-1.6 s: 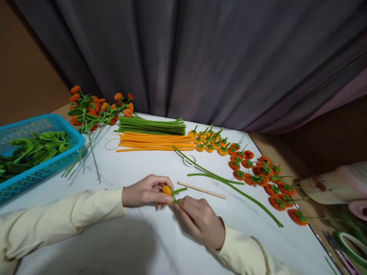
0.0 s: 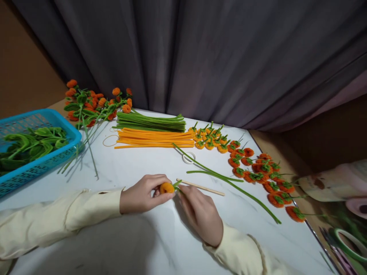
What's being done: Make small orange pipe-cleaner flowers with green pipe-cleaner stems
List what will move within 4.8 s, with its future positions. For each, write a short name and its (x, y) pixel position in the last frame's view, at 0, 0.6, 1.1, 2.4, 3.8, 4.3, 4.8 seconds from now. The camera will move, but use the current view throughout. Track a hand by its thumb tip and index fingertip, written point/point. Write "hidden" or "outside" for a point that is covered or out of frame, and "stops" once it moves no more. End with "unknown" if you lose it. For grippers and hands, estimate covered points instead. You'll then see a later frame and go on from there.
orange pipe-cleaner flower with green stem: (169, 188) (170, 196) (167, 186) (170, 198) (167, 200) (168, 203) (168, 207)
left hand: (173, 195)/(170, 195) (169, 201)/(172, 201) (173, 191)/(169, 194) (173, 204)/(170, 206) (171, 193)/(171, 200) (168, 200)/(173, 204) (166, 203)/(173, 207)
right hand: (182, 197)/(176, 192) (183, 194)/(181, 203) (181, 197)/(175, 196) (177, 210)/(173, 216) (173, 203)/(165, 226) (180, 200)/(180, 222) (180, 210)/(184, 221)

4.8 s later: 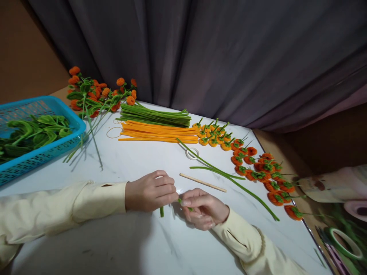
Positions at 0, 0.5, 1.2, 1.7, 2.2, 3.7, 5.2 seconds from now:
orange pipe-cleaner flower with green stem: (173, 200) (169, 194) (169, 196) (168, 193) (159, 197) (163, 205) (169, 205)
left hand: (171, 196)/(177, 200) (175, 200)/(171, 211) (175, 194)/(174, 201) (179, 201)/(169, 208) (181, 198)/(170, 207) (169, 209)/(168, 215) (177, 206)/(170, 221)
right hand: (185, 204)/(188, 214) (185, 212)/(186, 219) (183, 196)/(175, 216) (181, 205)/(178, 217) (187, 208)/(177, 196) (185, 209)/(185, 223) (188, 213)/(185, 220)

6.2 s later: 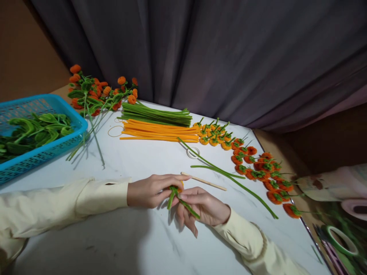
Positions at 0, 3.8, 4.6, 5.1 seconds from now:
orange pipe-cleaner flower with green stem: (177, 189) (173, 177) (173, 177) (169, 180)

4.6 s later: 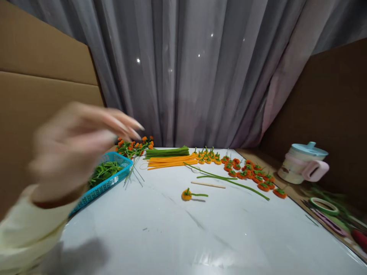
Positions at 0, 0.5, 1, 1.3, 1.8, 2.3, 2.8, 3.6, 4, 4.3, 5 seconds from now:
orange pipe-cleaner flower with green stem: (187, 196) (185, 198) (184, 201) (185, 205) (185, 202) (184, 202) (184, 199) (184, 201) (184, 203) (185, 203) (185, 207)

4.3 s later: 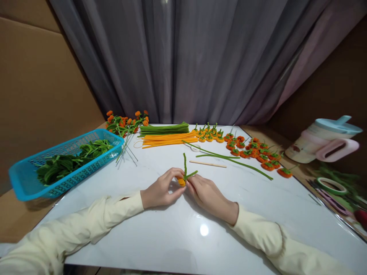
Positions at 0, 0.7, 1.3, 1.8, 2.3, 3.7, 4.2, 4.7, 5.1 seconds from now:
left hand: (182, 187)/(185, 178) (188, 186)/(189, 179) (181, 191)/(194, 182) (181, 184)/(188, 175) (181, 188)/(190, 179) (183, 184)/(186, 178) (181, 183)/(186, 179) stops
right hand: (188, 184)/(188, 187) (191, 187)/(189, 189) (190, 191)/(198, 192) (188, 185)/(187, 187) (189, 188)/(192, 189) (188, 188)/(189, 188) (192, 184)/(187, 185) (187, 183)/(190, 193) (186, 184)/(186, 190)

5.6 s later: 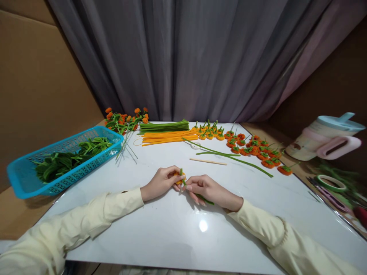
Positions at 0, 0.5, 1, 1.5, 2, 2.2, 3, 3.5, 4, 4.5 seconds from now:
left hand: (187, 176)/(182, 179) (184, 178)/(188, 172) (184, 171)/(180, 176) (187, 183)/(185, 168) (186, 187)/(190, 174) (185, 183)/(189, 179) (186, 183)/(187, 177) (184, 182)/(182, 176) (186, 186)/(180, 181) (184, 189)/(185, 168)
right hand: (185, 186)/(188, 194) (192, 180)/(189, 186) (195, 173)/(196, 165) (191, 178)/(188, 172) (195, 179)/(187, 179) (193, 183)/(185, 182) (189, 181)/(189, 181) (193, 180)/(186, 177) (196, 183)/(186, 181) (195, 182)/(187, 181)

